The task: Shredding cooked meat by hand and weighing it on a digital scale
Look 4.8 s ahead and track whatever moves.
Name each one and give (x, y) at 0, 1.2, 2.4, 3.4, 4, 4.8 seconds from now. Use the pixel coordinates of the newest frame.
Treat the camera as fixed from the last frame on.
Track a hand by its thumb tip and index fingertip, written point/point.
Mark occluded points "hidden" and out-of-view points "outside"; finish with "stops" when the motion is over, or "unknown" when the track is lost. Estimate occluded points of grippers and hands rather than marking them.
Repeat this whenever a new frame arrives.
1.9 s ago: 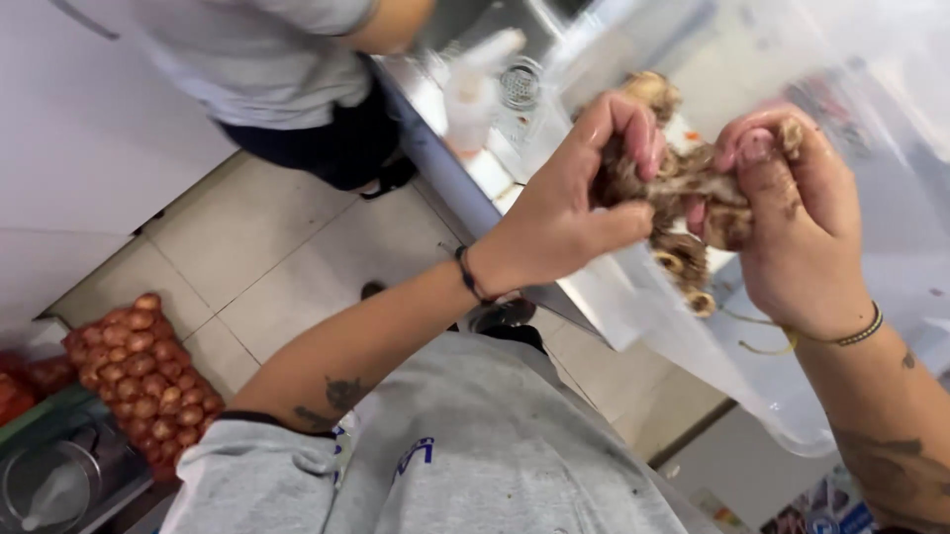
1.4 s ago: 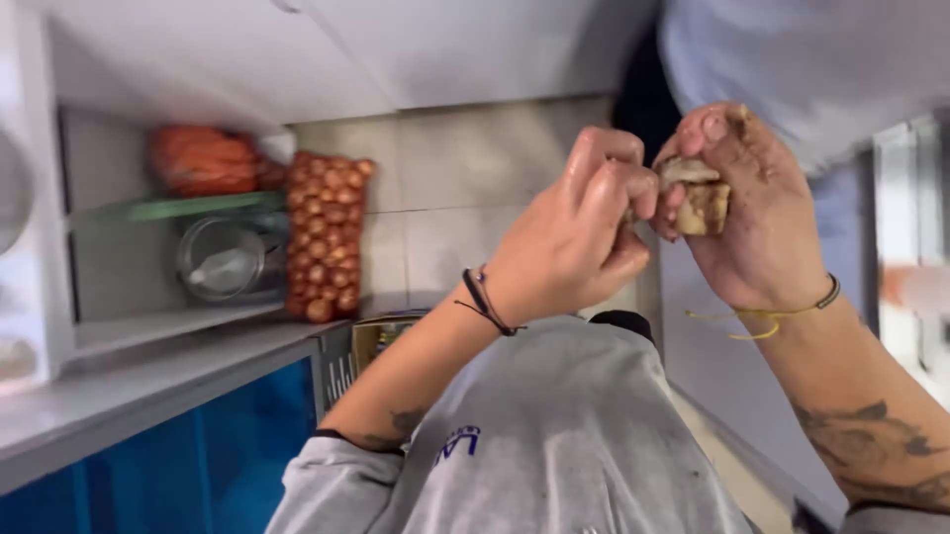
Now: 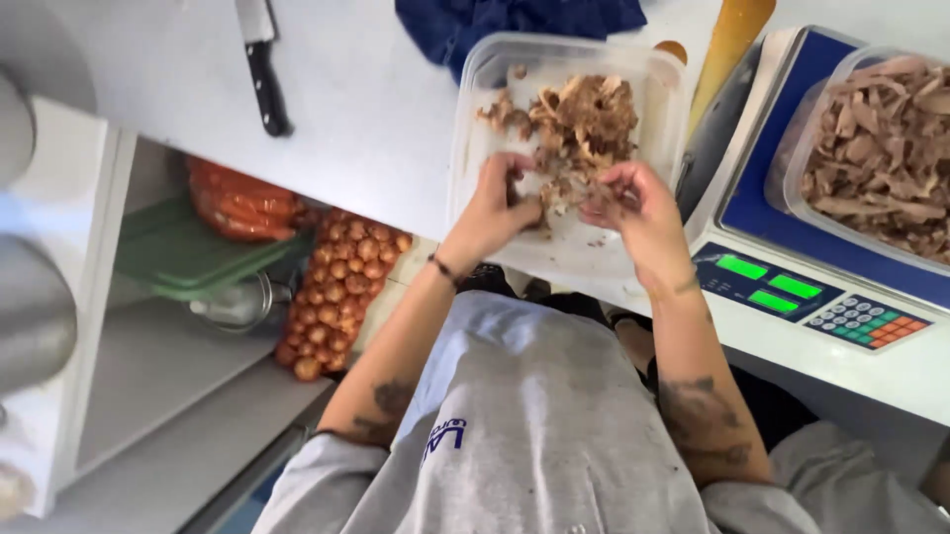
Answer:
small piece of cooked meat: (561, 190) (570, 174) (452, 186) outside outside outside
left hand: (534, 207)/(530, 163) (564, 160)/(567, 165) (441, 168)/(453, 167) outside outside outside
right hand: (593, 197)/(604, 178) (574, 199)/(590, 208) (587, 176)/(589, 178) outside outside outside

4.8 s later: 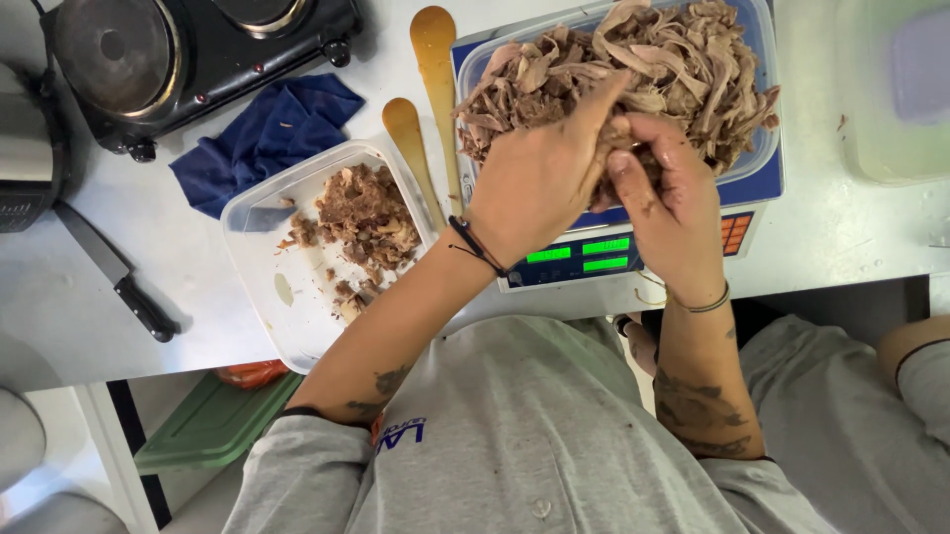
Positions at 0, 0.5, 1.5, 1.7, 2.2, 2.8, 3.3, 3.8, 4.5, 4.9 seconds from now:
small piece of cooked meat: (623, 160) (614, 154) (592, 139) (588, 141) (590, 126) (552, 113) (594, 122) (604, 142) (606, 138) (614, 126)
left hand: (614, 135)/(621, 71) (539, 128)/(564, 57) (581, 156)/(583, 112) (573, 157)/(568, 129) (580, 136)/(577, 129) (526, 124)/(544, 62) (590, 142)/(569, 122) (588, 165)/(587, 135) (583, 138)/(603, 131) (598, 131)/(605, 135)
right hand: (617, 152)/(605, 131) (693, 112)/(661, 107) (591, 148)/(598, 109) (590, 148)/(593, 124) (598, 138)/(579, 141) (629, 110)/(656, 17) (588, 149)/(595, 112) (617, 137)/(614, 153) (663, 97)/(613, 159) (624, 135)/(624, 140)

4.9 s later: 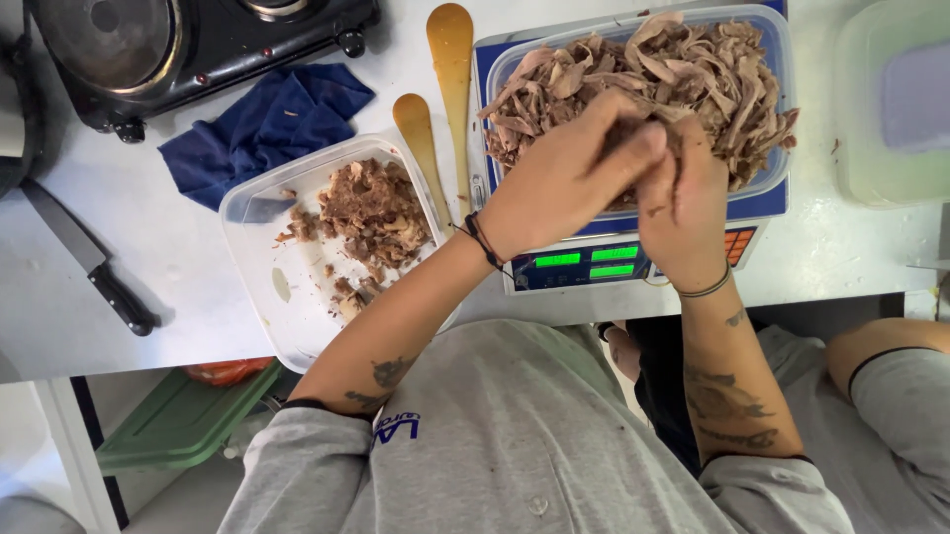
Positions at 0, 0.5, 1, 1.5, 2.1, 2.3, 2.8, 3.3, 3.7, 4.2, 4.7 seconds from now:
small piece of cooked meat: (653, 136) (607, 114) (608, 135) (560, 169) (282, 263) (366, 241) (474, 228) (580, 216) (608, 208) (636, 191) (668, 171)
left hand: (654, 141)/(643, 145) (596, 126)/(614, 132) (593, 147)/(623, 118) (523, 171)/(557, 152) (300, 269)/(272, 218) (348, 259)/(354, 217) (522, 245)/(560, 207) (562, 214)/(583, 195) (606, 208)/(616, 199) (617, 196)/(646, 206) (635, 192)/(648, 200)
right hand: (659, 146)/(654, 151) (752, 87)/(745, 114) (710, 118)/(691, 31) (584, 174)/(579, 151) (368, 219)/(350, 170) (373, 244)/(370, 245) (547, 228)/(560, 255) (579, 216)/(587, 235) (604, 216)/(627, 207) (725, 143)/(720, 158) (688, 154)/(679, 150)

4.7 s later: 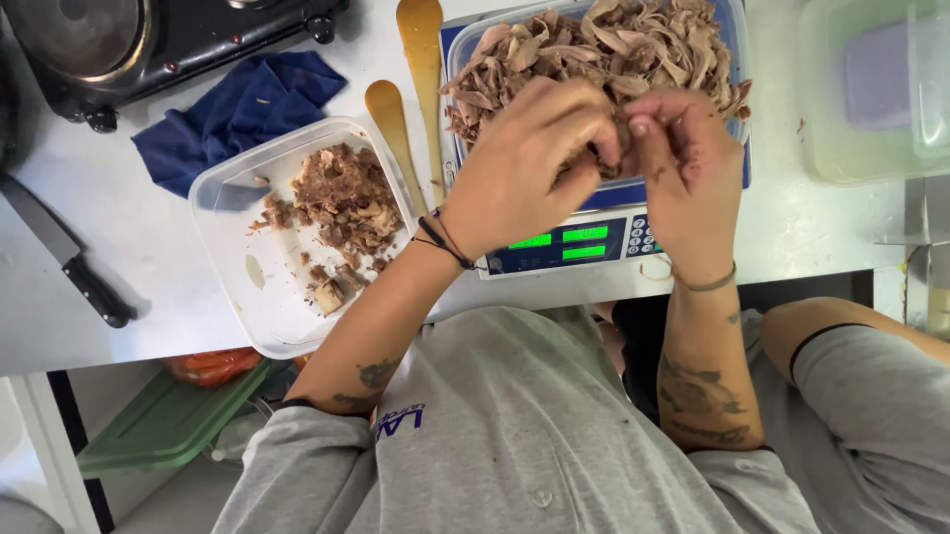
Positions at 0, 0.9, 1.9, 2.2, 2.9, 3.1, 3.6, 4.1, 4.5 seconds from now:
left hand: (588, 154)/(599, 161) (262, 308)/(266, 309) outside outside outside outside outside outside outside
right hand: (641, 119)/(632, 114) (537, 253)/(539, 242) outside outside outside outside outside outside outside

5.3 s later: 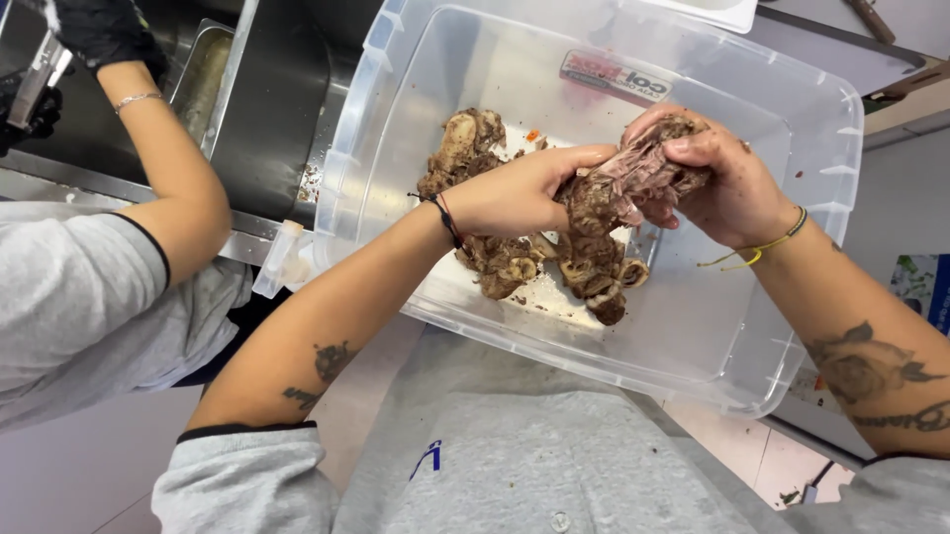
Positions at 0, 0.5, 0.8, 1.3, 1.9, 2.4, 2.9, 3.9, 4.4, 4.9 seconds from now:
large chunk of cooked meat: (656, 163) (791, 214) outside outside outside outside outside outside outside outside
round marrow bone with meat: (588, 220) (581, 258) (557, 225) hidden hidden hidden hidden hidden hidden hidden
left hand: (560, 218)/(637, 180) (555, 258)/(576, 257) (543, 243)/(570, 203) (495, 462)/(454, 327) outside outside outside outside outside outside
right hand: (668, 153)/(630, 148) (736, 196)/(708, 188) (909, 147)/(781, 166) (544, 389)/(491, 286) outside outside outside outside outside outside

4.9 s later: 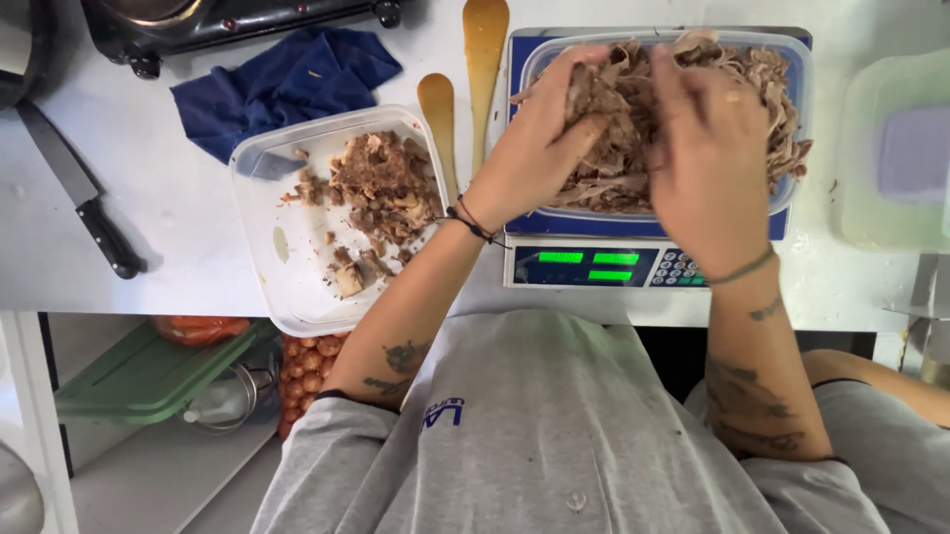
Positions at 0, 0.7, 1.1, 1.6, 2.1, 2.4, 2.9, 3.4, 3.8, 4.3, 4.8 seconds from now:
large chunk of cooked meat: (597, 107) (626, 104) (620, 97) (635, 121) (574, 84) (605, 95) (663, 110) (616, 122) (608, 108) (672, 121) (573, 95)
left hand: (593, 116)/(607, 53) (642, 85)/(641, 66) (612, 103)/(634, 59) (645, 125)/(639, 95) (594, 83)/(616, 74) (592, 104)/(624, 74) (639, 133)/(657, 74) (617, 132)/(621, 102) (595, 122)/(598, 108) (665, 110)/(654, 129) (585, 100)/(562, 130)
right hand: (675, 128)/(660, 48) (701, 129)/(683, 125) (727, 108)/(742, 57) (655, 146)/(666, 127) (778, 122)/(744, 94) (686, 127)/(695, 59) (687, 122)/(697, 94) (772, 95)/(747, 91) (668, 131)/(663, 61) (679, 134)/(679, 92) (832, 94)/(796, 44)

